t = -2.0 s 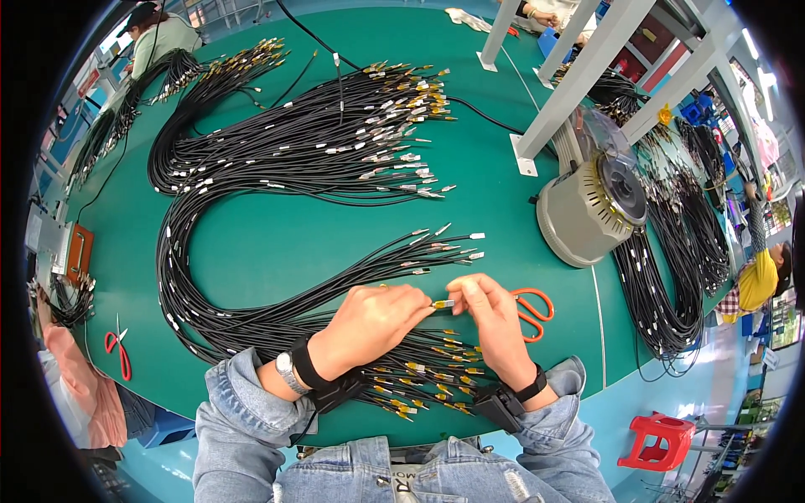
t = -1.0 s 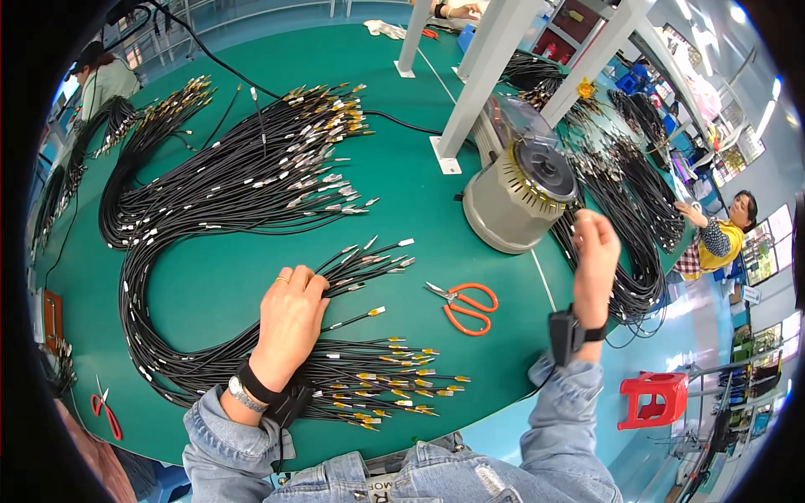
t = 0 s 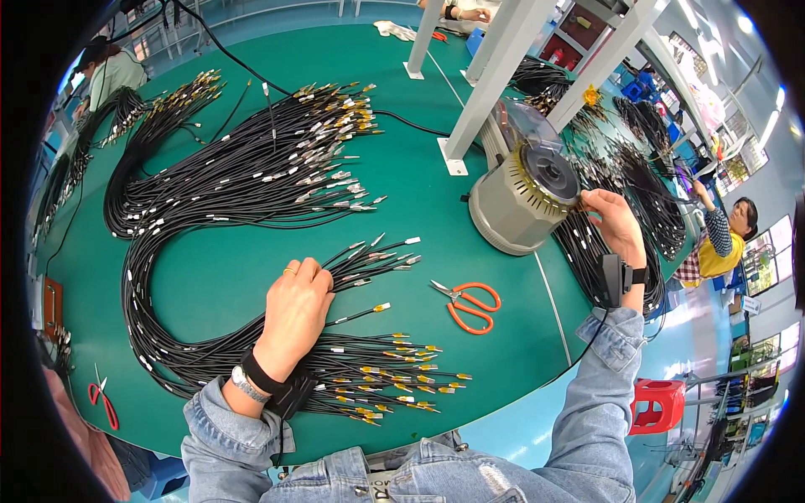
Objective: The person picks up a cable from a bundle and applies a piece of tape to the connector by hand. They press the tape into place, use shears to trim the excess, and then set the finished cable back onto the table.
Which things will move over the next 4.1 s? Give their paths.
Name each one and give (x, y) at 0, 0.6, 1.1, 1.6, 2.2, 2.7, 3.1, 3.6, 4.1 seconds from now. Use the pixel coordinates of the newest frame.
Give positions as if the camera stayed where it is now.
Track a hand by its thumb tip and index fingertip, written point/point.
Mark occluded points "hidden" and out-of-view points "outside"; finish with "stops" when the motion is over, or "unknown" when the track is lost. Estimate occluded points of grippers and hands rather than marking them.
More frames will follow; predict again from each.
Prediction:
black cable with metal connector: hidden (365, 289) (366, 296) (368, 300) stops
piece of yellow tape: (579, 201) (423, 272) (369, 305) (371, 301) (373, 304) (372, 306) (376, 315) (373, 307) (373, 306)
left hand: (327, 298)/(323, 291) (345, 299)/(338, 290) (354, 309)/(349, 305) (353, 313)/(349, 310) (351, 314)/(359, 301) (350, 314)/(361, 298) (350, 320)/(363, 303) stops
right hand: (587, 193)/(584, 199) (430, 280)/(425, 273) (376, 317)/(373, 310) (375, 314)/(372, 309) (374, 314)/(372, 310) (374, 316)/(373, 312) (382, 307)/(377, 301) (375, 319)/(375, 318) (373, 318)/(374, 319)

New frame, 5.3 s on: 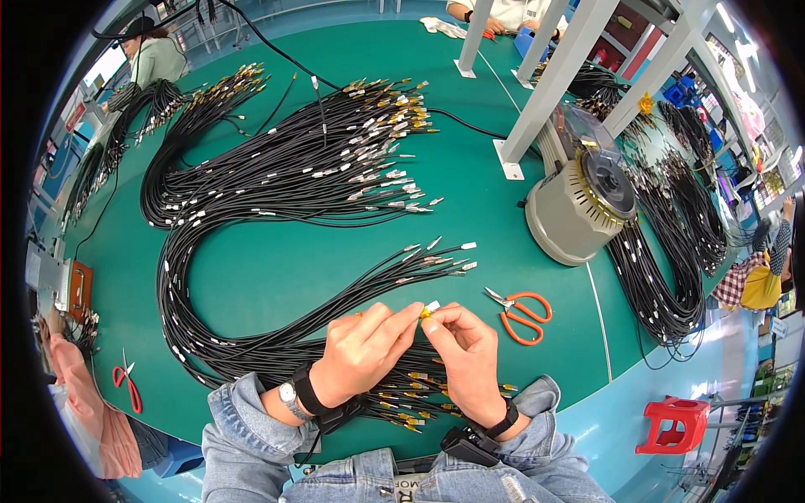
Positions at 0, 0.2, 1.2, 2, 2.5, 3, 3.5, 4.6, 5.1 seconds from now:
left hand: (404, 322)/(417, 306) (407, 322)/(417, 305) (408, 315)/(408, 304) (409, 319)/(409, 323) (407, 318)/(406, 322) (408, 319)/(406, 327) (406, 320)/(409, 343) (415, 326)/(413, 317) (390, 306)/(386, 297)
right hand: (426, 325)/(425, 325) (425, 325)/(423, 323) (420, 325)/(420, 313) (422, 326)/(420, 323) (419, 326)/(420, 324) (422, 324)/(423, 320) (425, 322)/(418, 315) (643, 205)/(638, 210) (642, 210)/(635, 212)

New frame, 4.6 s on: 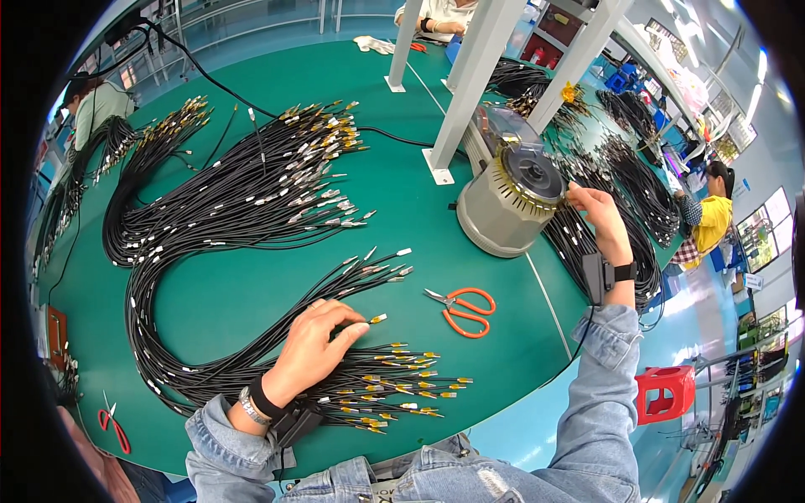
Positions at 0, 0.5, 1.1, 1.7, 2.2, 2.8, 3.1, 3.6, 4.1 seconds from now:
black cable with metal connector: hidden hidden hidden hidden (389, 278) (406, 303) (410, 301) (414, 296) (394, 297)
piece of yellow tape: hidden (550, 209) (408, 282) (420, 275) (439, 269) (435, 278) (434, 284) (452, 273) (427, 292)
left hand: (361, 333)/(359, 325) (338, 318)/(333, 310) (364, 328)/(356, 322) (326, 305)/(321, 298) (364, 291)/(358, 279) (399, 315)/(395, 312) (406, 311)/(401, 301) (353, 327)/(348, 312) (390, 310)/(385, 300)
right hand: (574, 188)/(570, 194) (568, 193)/(562, 195) (419, 286)/(410, 284) (428, 279)/(421, 277) (444, 277)/(437, 274) (429, 297)/(436, 281) (423, 302)/(433, 283) (435, 294)/(448, 272) (421, 312)/(427, 289)

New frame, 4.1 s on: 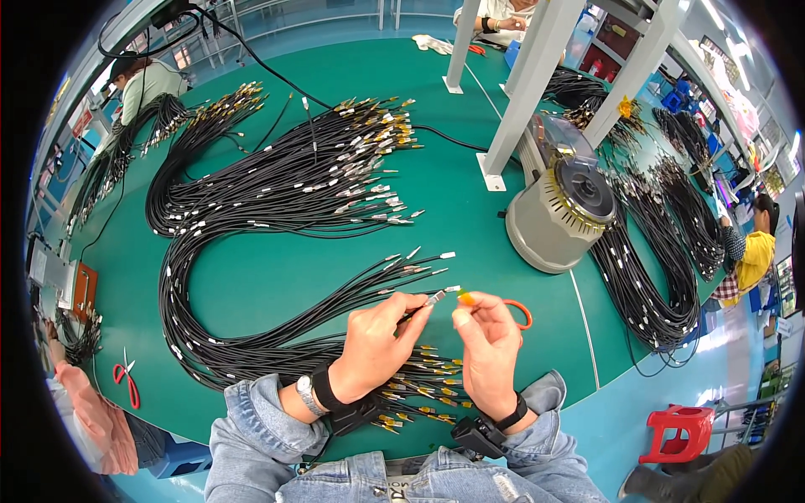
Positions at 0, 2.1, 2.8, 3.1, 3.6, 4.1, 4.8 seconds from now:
piece of yellow tape: (465, 299) (438, 311) (431, 305) (436, 310) stops
left hand: (426, 313)/(422, 301) (424, 316)/(427, 301) (419, 309)/(421, 296) (424, 314)/(429, 302) (426, 318)/(428, 302) (427, 318)/(424, 314) (424, 318)/(420, 328)
right hand: (456, 318)/(466, 296) (435, 328)/(434, 310) (439, 330)/(431, 316) (439, 325)/(438, 314) stops

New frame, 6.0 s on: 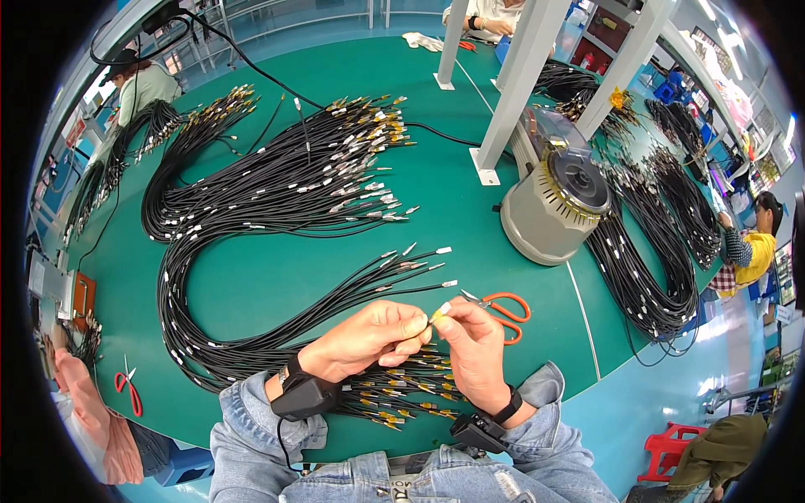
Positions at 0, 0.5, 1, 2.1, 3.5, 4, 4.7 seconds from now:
black cable with metal connector: (434, 318) (391, 315) hidden (405, 314) (404, 312) (407, 314) hidden
black cable with metal connector: hidden hidden hidden (443, 285) (443, 285) (443, 285) (455, 274)
piece of yellow tape: (436, 316) hidden hidden (410, 314) (410, 310) (413, 312) hidden
piece of yellow tape: hidden hidden hidden hidden (435, 301) (475, 258) (484, 272)
left hand: (428, 315)/(424, 345) (379, 317)/(377, 320) (416, 359)/(406, 359) (369, 345)/(367, 328) (394, 322)/(389, 317) (403, 299)/(401, 290) (431, 289)/(426, 281)
right hand: (439, 323)/(438, 315) (404, 316)/(411, 322) (440, 272)/(418, 292) (559, 264)/(548, 269) (443, 306)/(440, 307) (482, 263)/(479, 269) (489, 279)/(485, 282)

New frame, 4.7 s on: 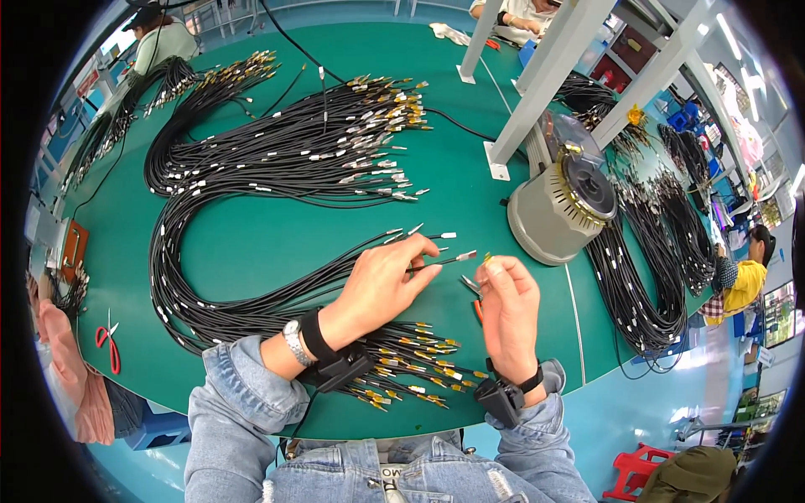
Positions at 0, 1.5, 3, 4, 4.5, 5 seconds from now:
black cable with metal connector: (455, 259) (458, 276) (453, 276) stops
piece of yellow tape: (487, 259) (461, 278) (453, 278) (448, 277) (446, 274) (450, 279)
left hand: (430, 272)/(426, 262) (441, 289)/(445, 269) (436, 284)/(451, 268) (436, 284)/(430, 291) (434, 283)/(432, 294) (436, 285)/(435, 300)
right hand: (491, 267)/(487, 269) (462, 290)/(461, 287) (457, 292)/(452, 283) (456, 292)/(455, 281) (459, 290)/(458, 286) (456, 289)/(453, 289)

